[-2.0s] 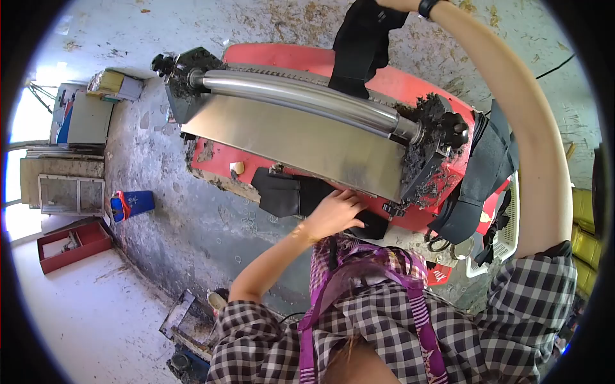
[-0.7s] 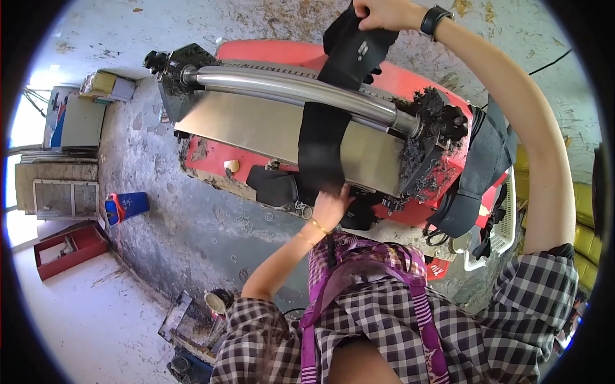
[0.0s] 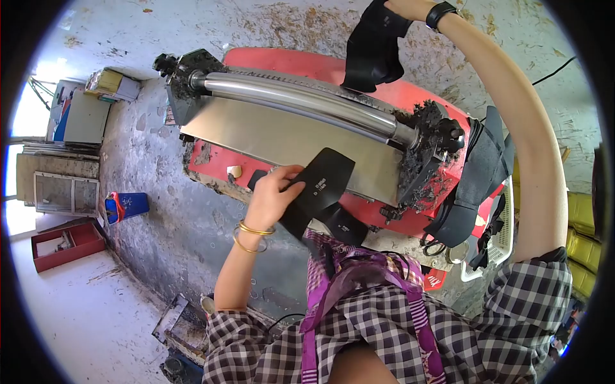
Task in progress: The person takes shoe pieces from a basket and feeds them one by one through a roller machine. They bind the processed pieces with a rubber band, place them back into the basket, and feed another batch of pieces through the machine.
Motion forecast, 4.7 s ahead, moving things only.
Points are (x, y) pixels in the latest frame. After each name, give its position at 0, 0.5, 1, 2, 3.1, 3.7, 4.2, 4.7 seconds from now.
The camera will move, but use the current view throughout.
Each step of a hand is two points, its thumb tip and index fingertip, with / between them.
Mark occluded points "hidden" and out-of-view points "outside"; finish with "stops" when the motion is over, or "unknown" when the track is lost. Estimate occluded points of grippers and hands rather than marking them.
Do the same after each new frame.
white rubber band: hidden hidden hidden hidden (369, 250) (469, 235) (455, 277) (470, 245)
bunch of black shoe pieces: (373, 46) (354, 74) (376, 42) (357, 73) (572, 157) hidden hidden hidden
black shoe piece: (317, 192) (317, 150) (345, 63) hidden hidden hidden hidden hidden
black shoe piece: hidden (296, 196) (339, 237) (331, 143) hidden hidden hidden hidden
left hand: (304, 185)/(300, 169) (345, 236)/(348, 227) (325, 224)/(334, 212) (288, 185)/(285, 182) (369, 242)/(366, 238) (467, 235)/(471, 229) (441, 242)/(458, 238) (443, 235)/(463, 240)
right hand: (381, 9)/(374, 3) (360, 67)/(360, 56) outside (361, 73)/(366, 56) (536, 192)/(541, 189) (463, 246)/(466, 227) (449, 284)/(440, 275) (486, 239)/(459, 238)

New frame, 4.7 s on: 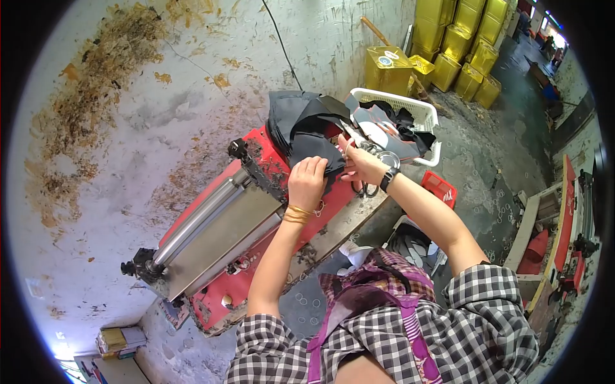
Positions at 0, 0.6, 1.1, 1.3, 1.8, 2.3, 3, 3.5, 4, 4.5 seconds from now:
stack of dark grey shoe pieces: (306, 130) (305, 132) (319, 132) (340, 135) (448, 99) (422, 102) (419, 119) stops
bundle of black shoe pieces: hidden hidden hidden hidden (387, 110) (387, 110) (387, 110) (389, 121) (393, 124) (389, 90)
white rubber band: (346, 154) (341, 161) (337, 169) (372, 153) (441, 87) (422, 96) hidden hidden hidden hidden
left hand: (323, 177)/(325, 160) (333, 173)/(324, 169) (312, 191)/(318, 203) (345, 180)/(341, 185) (392, 89)/(393, 93) (394, 131)/(389, 127) (375, 129)/(374, 126) (392, 131)/(378, 132) (389, 133)/(373, 131) (396, 83)/(383, 77)
right hand: (340, 137)/(342, 162) (320, 152)/(321, 168) (356, 148)/(355, 152) (388, 144)/(379, 142) (467, 86)/(456, 88) (435, 105)/(434, 106) (405, 111)/(404, 111) (398, 127)/(400, 128) (401, 127)/(403, 133) (408, 126)/(409, 126)

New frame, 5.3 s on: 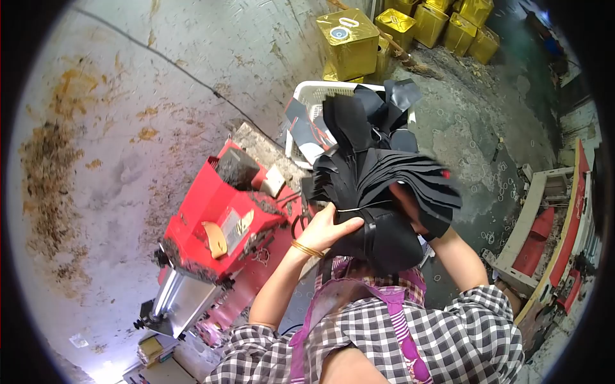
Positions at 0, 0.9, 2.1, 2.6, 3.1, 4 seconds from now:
bundle of black shoe pieces: (380, 197) (326, 338) (310, 320) (405, 268) (233, 365) (227, 316)
left hand: (359, 220)/(344, 212) (295, 340)/(288, 335) (337, 350)/(342, 345) (257, 309)/(248, 296) (249, 361)/(251, 328) (231, 321)/(231, 304)
right hand: (388, 189)/(380, 173) (313, 332)/(339, 287) (295, 275)/(284, 263) (384, 266)/(376, 248) (253, 370)/(236, 346) (243, 294)/(239, 275)

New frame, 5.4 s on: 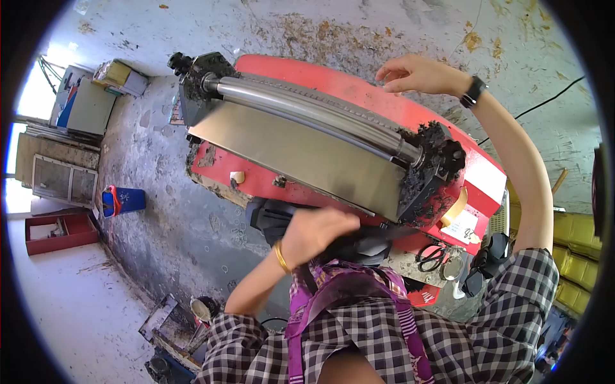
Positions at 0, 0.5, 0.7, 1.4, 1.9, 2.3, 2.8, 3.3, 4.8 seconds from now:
black shoe piece: (360, 235) (331, 161) (326, 154) (370, 78) (369, 105) hidden hidden hidden hidden
black shoe piece: hidden hidden hidden (346, 217) (323, 167) (351, 102) hidden hidden hidden
black shoe piece: hidden hidden hidden hidden hidden hidden (326, 175) (350, 114) hidden
left hand: (340, 233)/(352, 222) (320, 169)/(315, 163) (376, 240)/(371, 225) (341, 217)/(338, 198) (362, 243)/(361, 236) (356, 256)/(361, 251) (310, 183)/(307, 175) (357, 252)/(359, 245) (325, 179)/(310, 159)
right hand: (386, 89)/(380, 79) (364, 121)/(359, 117) (374, 83)/(371, 75) (386, 53)/(378, 45) (363, 98)/(370, 86) (395, 34)/(388, 21) (360, 126)/(364, 121) (393, 43)/(396, 36) (358, 112)/(357, 109)

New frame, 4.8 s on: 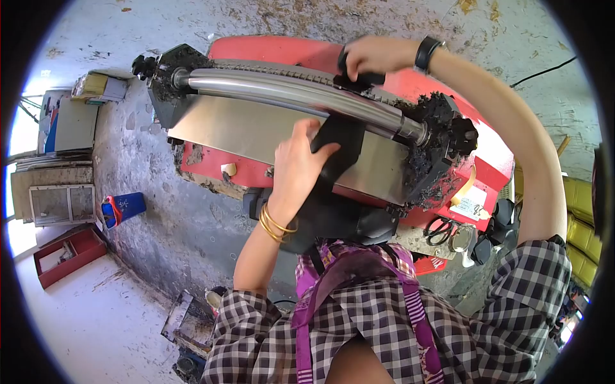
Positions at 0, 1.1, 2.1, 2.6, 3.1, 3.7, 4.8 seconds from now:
black shoe piece: hidden hidden (327, 161) (339, 104) hidden hidden hidden
black shoe piece: hidden hidden hidden hidden (329, 168) (335, 99) hidden
left hand: (331, 150)/(312, 130) (322, 143)/(311, 125) (321, 141)/(311, 130) (379, 224)/(380, 217) (321, 149)/(311, 132) (378, 224)/(378, 217) (374, 228)/(383, 220)
right hand: (357, 76)/(355, 73) (354, 91)/(356, 89) (354, 85)/(352, 85) (373, 14)/(377, 10) (351, 62)/(352, 61) (371, 12)/(376, 5) outside

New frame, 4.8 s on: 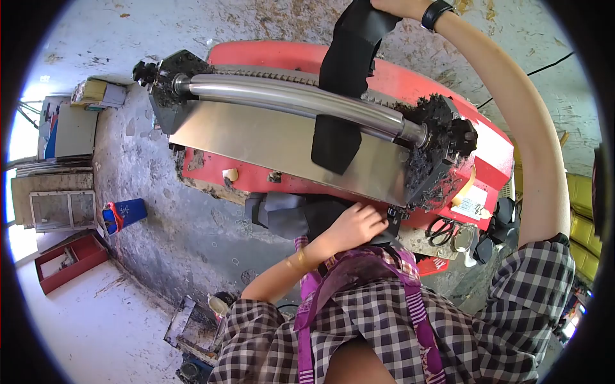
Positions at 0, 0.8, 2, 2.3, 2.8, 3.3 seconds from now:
black shoe piece: hidden hidden hidden (327, 203) (322, 143) hidden
left hand: (377, 229)/(386, 221) (384, 224)/(382, 215) (378, 228)/(379, 220) (322, 192)/(309, 169) (379, 225)/(377, 213) (323, 179)/(315, 161)
right hand: outside (373, 30)/(377, 28) (370, 14)/(373, 8) (358, 23)/(344, 19) (369, 42)/(365, 37) (359, 27)/(363, 27)

